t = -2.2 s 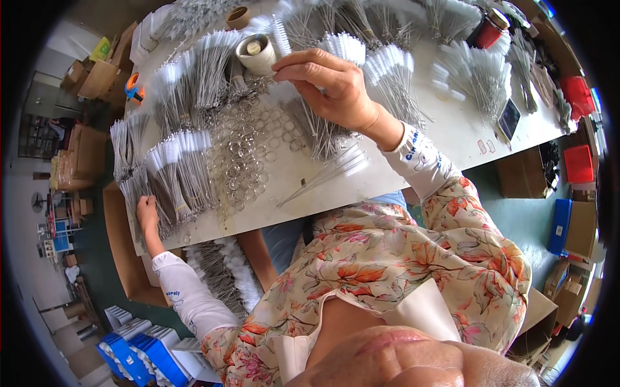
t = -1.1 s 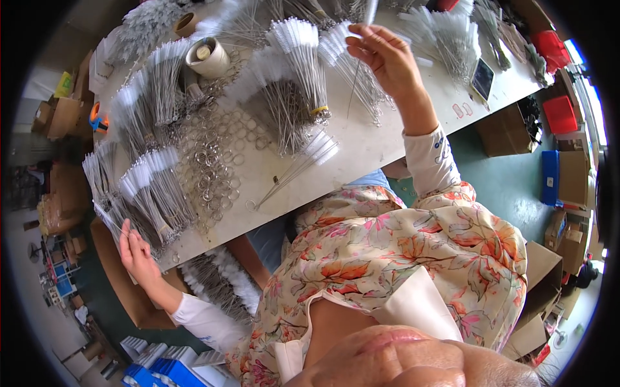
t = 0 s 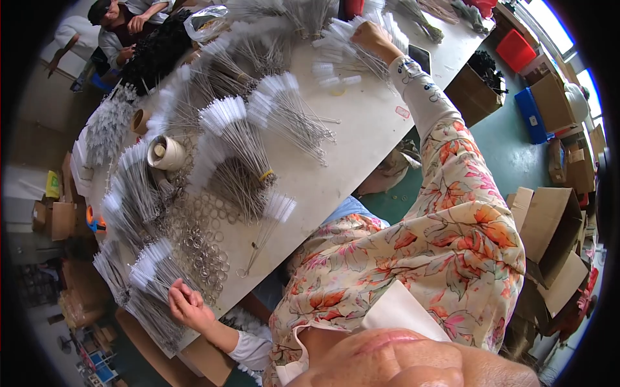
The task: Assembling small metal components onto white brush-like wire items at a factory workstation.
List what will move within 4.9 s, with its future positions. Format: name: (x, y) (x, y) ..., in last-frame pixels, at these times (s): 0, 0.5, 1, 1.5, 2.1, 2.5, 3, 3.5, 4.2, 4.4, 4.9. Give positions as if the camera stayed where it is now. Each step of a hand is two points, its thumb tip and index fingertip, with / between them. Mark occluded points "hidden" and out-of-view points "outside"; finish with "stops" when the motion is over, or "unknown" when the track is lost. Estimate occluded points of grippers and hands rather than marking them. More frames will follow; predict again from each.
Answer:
white wire brushes on a metal ring: (267, 228) (267, 228) (267, 228) (267, 228) (267, 228) (260, 245) (232, 276) (226, 284) (226, 294) (222, 295) (227, 330)
small bunch of white wire brushes: (354, 34) (319, 36) (213, 276) (237, 251) (313, 194) (285, 224) (249, 267) (208, 292) (214, 295) (210, 299) (216, 336)
left hand: (170, 289)/(178, 280) (185, 263)/(193, 252) (204, 246)/(195, 244) (249, 284)/(167, 243) (247, 268)/(238, 263) (238, 270)/(236, 271) (220, 287)/(215, 279) (205, 293)/(187, 289) (199, 297)/(199, 293) (195, 305)/(199, 300) (198, 342)/(196, 333)
right hand: (354, 37)/(358, 35) (329, 12)/(315, 19) (218, 204)/(210, 201) (236, 251)/(234, 252) (297, 220)/(299, 219) (267, 254)/(263, 253) (240, 278)/(238, 276) (204, 290)/(207, 290) (213, 295)/(213, 291) (212, 296)/(211, 293) (214, 333)/(213, 331)

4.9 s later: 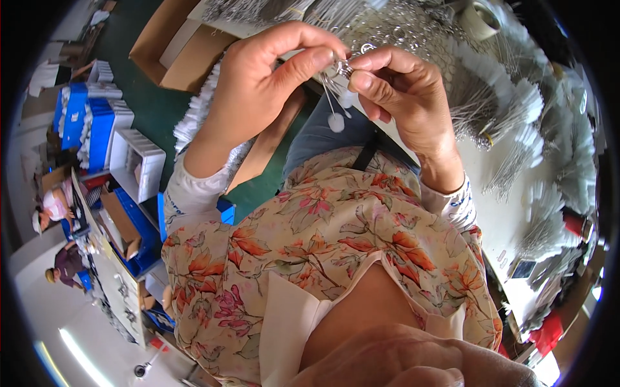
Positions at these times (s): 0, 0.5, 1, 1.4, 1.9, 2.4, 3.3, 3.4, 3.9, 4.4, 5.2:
white wire brushes on a metal ring: (334, 97) (278, 87) (241, 114) hidden hidden hidden hidden hidden hidden hidden hidden
small bunch of white wire brushes: (345, 85) (309, 70) hidden hidden hidden hidden hidden hidden hidden hidden hidden
small bunch of white wire brushes: hidden hidden hidden hidden hidden hidden outside outside outside outside (433, 100)
left hand: (327, 51)/(340, 47) (289, 52)/(300, 45) (267, 133)/(269, 127) (261, 149)/(255, 142) outside outside outside outside outside outside (494, 109)/(498, 103)
right hand: (355, 83)/(347, 77) (309, 75)/(313, 63) (342, 116)/(342, 120) (350, 106)/(348, 110) (461, 102)/(455, 96) (545, 90)/(540, 89) (541, 84)/(542, 88) (535, 84)/(536, 86) (582, 138)/(580, 136) (567, 141)/(566, 144) (511, 123)/(496, 109)

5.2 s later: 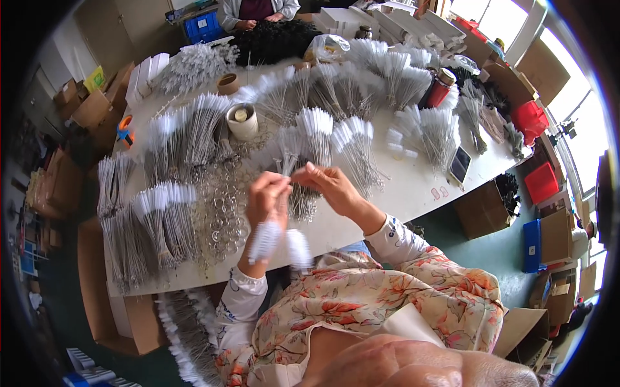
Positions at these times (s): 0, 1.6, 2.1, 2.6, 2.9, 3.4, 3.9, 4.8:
small bunch of white wire brushes: (271, 218) (343, 224) (304, 229) (301, 228) (265, 230) (269, 240) (300, 240) (300, 240)
metal key ring: hidden (250, 208) (262, 221) (256, 236) (257, 232) (253, 236) (252, 260) (252, 260)
left hand: (290, 184)/(285, 181) (257, 211)/(252, 211) (254, 219)/(256, 211) (256, 239)/(249, 222) (254, 239)/(246, 223) (250, 239)/(245, 220) (195, 215)/(189, 219) (135, 241)/(130, 245)
right hand: (310, 167)/(298, 172) (310, 225)/(308, 230) (272, 239)/(268, 234) (274, 249)/(268, 243) (263, 226)/(260, 232) (264, 242)/(264, 240) (256, 178)/(258, 173) (371, 116)/(365, 118)

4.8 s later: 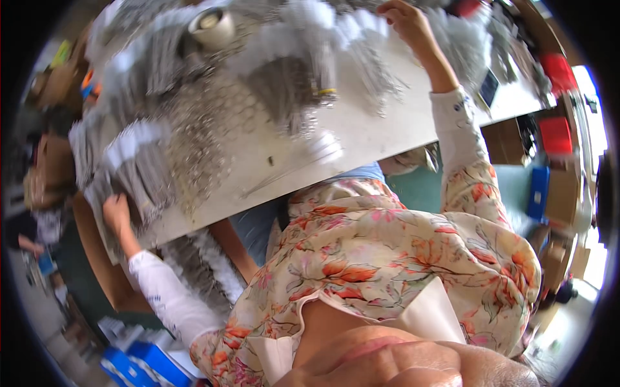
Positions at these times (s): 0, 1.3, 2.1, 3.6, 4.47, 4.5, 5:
small bunch of white wire brushes: (302, 163) (302, 163) (302, 163) (299, 156) (290, 181) (288, 182) (267, 188)
metal key ring: (246, 195) (246, 195) hidden (238, 191) (237, 195) (237, 196) (227, 194)
small bunch of white wire brushes: hidden (141, 162) (267, 91) (389, 131) (270, 179) (267, 176) (264, 197)
left hand: (123, 193)/(119, 198) (134, 177)/(144, 173) (280, 103)/(277, 91) (238, 189)/(233, 190) (243, 190)/(235, 172) (243, 189)/(232, 172) (224, 186)/(221, 163)
right hand: (390, 11)/(382, 13) (448, 68)/(447, 66) (268, 110)/(255, 91) (357, 133)/(352, 131) (262, 179)/(260, 185) (261, 177)/(258, 182) (246, 187)/(244, 181)

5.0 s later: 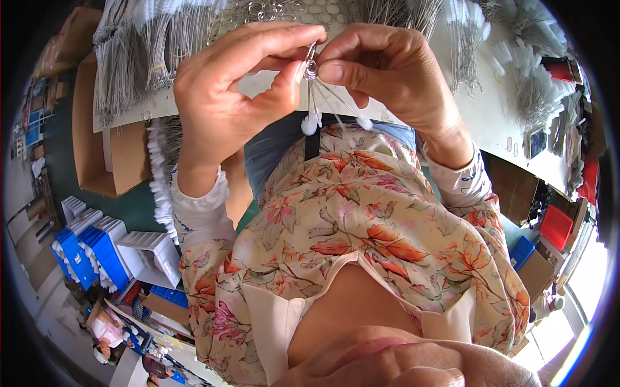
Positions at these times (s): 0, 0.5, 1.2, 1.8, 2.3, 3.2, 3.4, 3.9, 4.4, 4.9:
small bunch of white wire brushes: (314, 99) (282, 92) (232, 103) (214, 153) hidden hidden hidden hidden hidden hidden
metal key ring: (311, 56) (286, 53) (230, 49) (283, 106) hidden hidden hidden hidden hidden hidden
small bunch of white wire brushes: (334, 95) (307, 60) (251, 106) (209, 157) hidden hidden hidden hidden hidden hidden
left hand: (291, 57)/(310, 26) (277, 51)/(290, 50) (185, 74)/(204, 70) (262, 137)/(259, 124) (237, 184)/(229, 171) outside/(152, 3) outside outside outside outside
right hand: (322, 70)/(316, 66) (315, 59)/(308, 57) (244, 95)/(240, 77) (279, 108)/(284, 111) (285, 96)/(282, 98) outside outside unknown

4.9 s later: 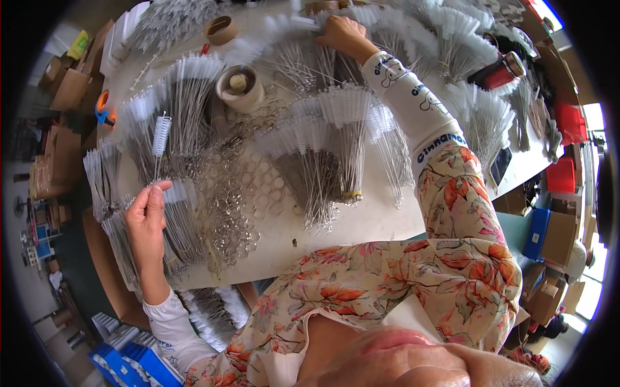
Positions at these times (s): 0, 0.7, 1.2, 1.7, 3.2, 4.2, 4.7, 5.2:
small bunch of white wire brushes: (158, 164) (240, 143) (204, 222) (344, 236) (315, 274) (314, 277) (277, 271) (269, 259)
metal key ring: hidden hidden hidden hidden (281, 259) (274, 278) (270, 267) (259, 256)
left hand: (154, 189)/(165, 184) (274, 159)/(272, 142) (236, 233)/(244, 232) (329, 245)/(333, 241) (266, 264)/(270, 255) (273, 278)/(266, 269) (267, 269)/(259, 259) (253, 260)/(254, 244)
right hand: (322, 39)/(330, 31) (264, 77)/(249, 79) (253, 92)/(247, 104) (355, 183)/(341, 186) (291, 279)/(288, 275) (290, 288)/(287, 287) (277, 272)/(274, 269) (272, 263)/(266, 255)

